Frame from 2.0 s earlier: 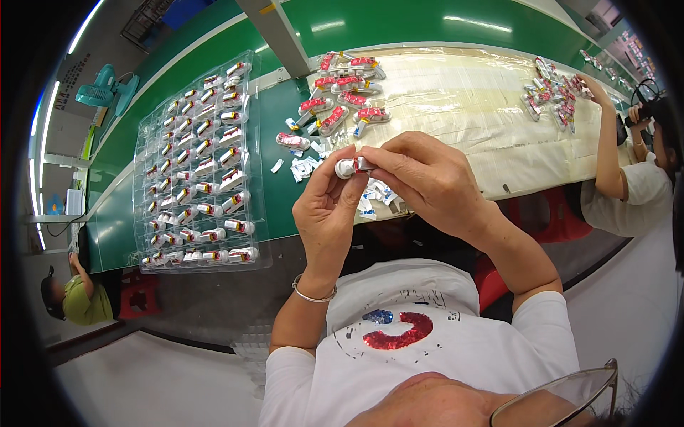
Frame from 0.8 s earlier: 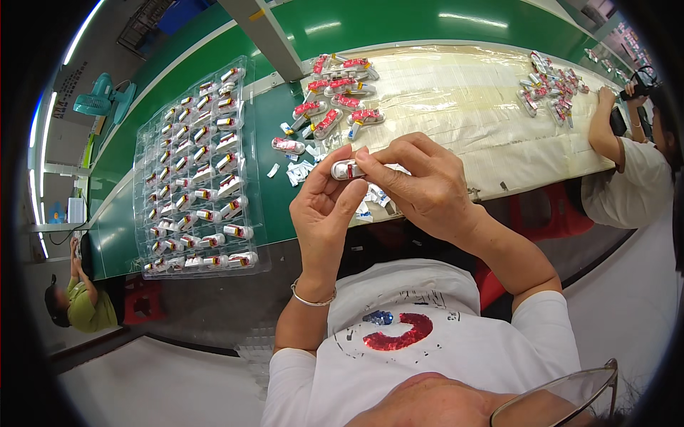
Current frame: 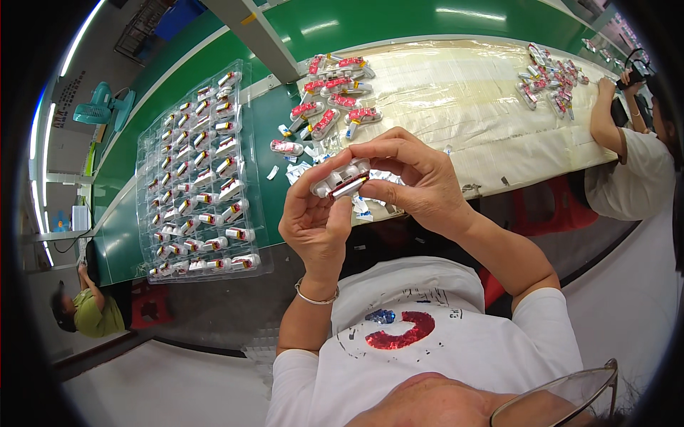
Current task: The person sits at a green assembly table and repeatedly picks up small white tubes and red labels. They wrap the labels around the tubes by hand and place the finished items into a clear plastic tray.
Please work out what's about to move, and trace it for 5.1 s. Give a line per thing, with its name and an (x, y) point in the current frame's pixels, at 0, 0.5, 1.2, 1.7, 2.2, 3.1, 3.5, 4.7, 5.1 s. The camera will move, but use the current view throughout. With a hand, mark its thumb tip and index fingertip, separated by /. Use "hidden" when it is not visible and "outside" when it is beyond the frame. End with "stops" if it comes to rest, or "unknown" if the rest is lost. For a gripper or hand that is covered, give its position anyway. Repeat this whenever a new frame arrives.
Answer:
white plastic module with red circuit board and battery: (341, 178) (338, 181) (342, 163) (345, 181) (181, 208) (157, 250) hidden hidden hidden
white plastic module with red circuit board and battery: (362, 114) (362, 114) (362, 114) (362, 114) (362, 114) (382, 110) (369, 107) (358, 190) (358, 191)
left hand: (341, 197)/(325, 160) (340, 195)/(323, 160) (319, 168)/(327, 151) (346, 191)/(340, 170) (178, 220)/(173, 211) (153, 251)/(153, 246) (140, 244)/(135, 235) (350, 174)/(358, 176) (349, 175)/(357, 174)
right hand: (365, 192)/(355, 151) (360, 186)/(351, 154) (364, 158)/(352, 147) (360, 173)/(353, 163) (370, 142)/(361, 119) (396, 128)/(399, 116) (388, 118)/(389, 110) (372, 171)/(372, 166) (371, 174)/(378, 170)

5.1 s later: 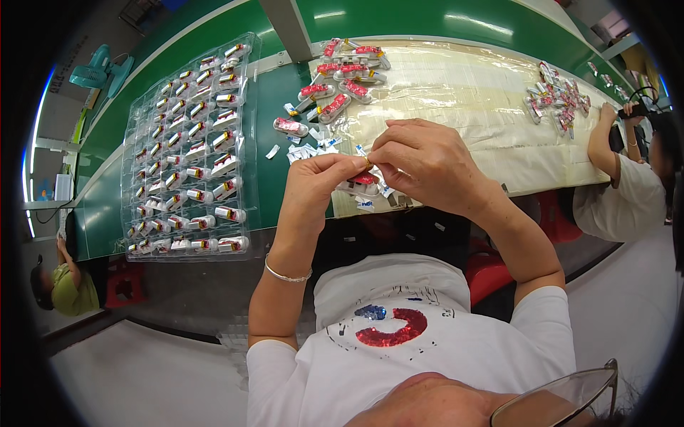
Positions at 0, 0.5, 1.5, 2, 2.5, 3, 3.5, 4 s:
white plastic module with red circuit board and battery: (363, 180) (367, 178) (371, 177) (366, 161) (357, 153) (352, 156) (352, 163) (354, 167)
left hand: (357, 162)/(364, 163) (361, 160)/(368, 160) (360, 154)/(372, 150) (378, 166)/(359, 128) (362, 166)/(353, 140) (356, 166)/(343, 140) (358, 171)/(347, 144) (362, 177)/(355, 148)
right hand: (382, 164)/(390, 160) (387, 162)/(398, 159) (393, 153)/(383, 138) (395, 145)/(386, 128) (391, 155)/(383, 136) (383, 162)/(371, 140) (382, 173)/(369, 148) (391, 176)/(373, 153)

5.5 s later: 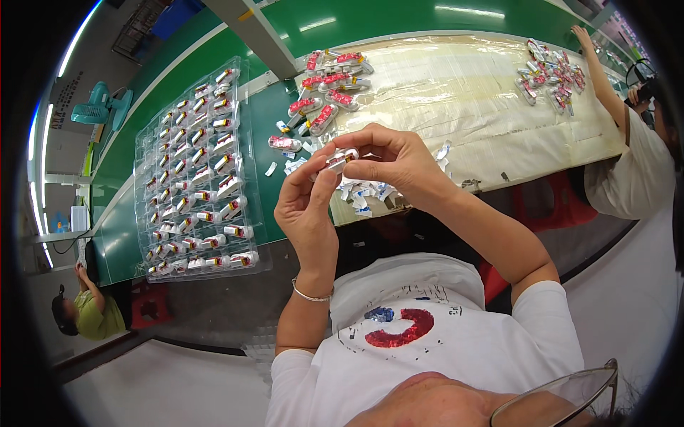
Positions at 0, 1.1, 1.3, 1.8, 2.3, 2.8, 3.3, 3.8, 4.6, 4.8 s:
white plastic module with red circuit board and battery: (340, 160) (344, 165) (343, 171) (218, 171) (146, 236) hidden hidden hidden hidden hidden
white plastic module with red circuit board and battery: (342, 99) (342, 99) (342, 99) (343, 102) (344, 105) (345, 108) (360, 119) (365, 157) (359, 183) (357, 186)
white plastic module with round recesses and red circuit board: hidden hidden hidden hidden hidden (335, 86) (337, 99) (333, 104) stops
left hand: (327, 174)/(321, 160) (317, 166)/(331, 151) (347, 176)/(339, 155) (217, 187)/(210, 176) (142, 241)/(142, 235) (142, 235)/(137, 226) (327, 161)/(321, 139) (356, 141)/(360, 127) (353, 153)/(366, 156) (351, 159)/(361, 157)
right hand: (349, 167)/(337, 147) (360, 151)/(351, 147) (359, 161)/(350, 152) (358, 115)/(344, 94) (359, 98)/(343, 90) (361, 100)/(349, 89) (364, 107)/(360, 103) (379, 143)/(375, 135) (379, 153)/(363, 149) (381, 164)/(370, 160)

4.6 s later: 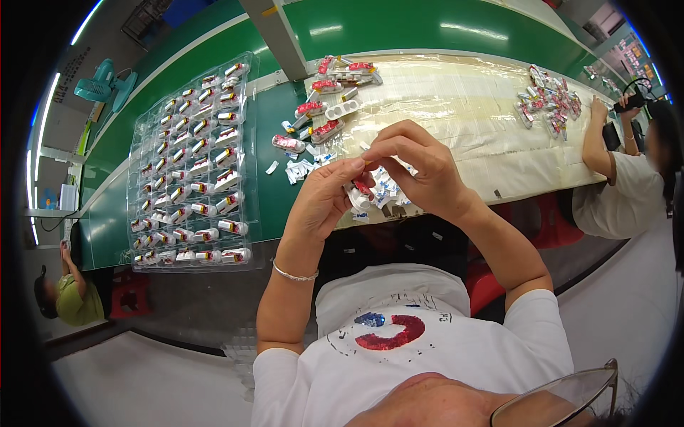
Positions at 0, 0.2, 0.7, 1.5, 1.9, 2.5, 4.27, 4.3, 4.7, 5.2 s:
white plastic module with red circuit board and battery: (362, 188) (360, 191) (362, 189) (362, 191) (362, 191) (355, 188) (350, 165) (350, 165) (351, 170) (355, 170)
left hand: (357, 160)/(369, 163) (354, 164)/(364, 164) (360, 167)/(364, 168) (360, 165)/(364, 171) (360, 166)/(364, 172) (345, 163)/(352, 163) (354, 175)/(348, 151) (354, 176)/(347, 151) (359, 182)/(351, 155) (362, 185)/(356, 157)
right hand: (383, 161)/(370, 155) (384, 172)/(376, 167) (382, 167)/(379, 160) (385, 171)/(388, 168) (386, 172)/(392, 170) (411, 139)/(404, 126) (378, 173)/(365, 149) (378, 174)/(364, 149) (378, 180)/(364, 154) (384, 182)/(366, 157)

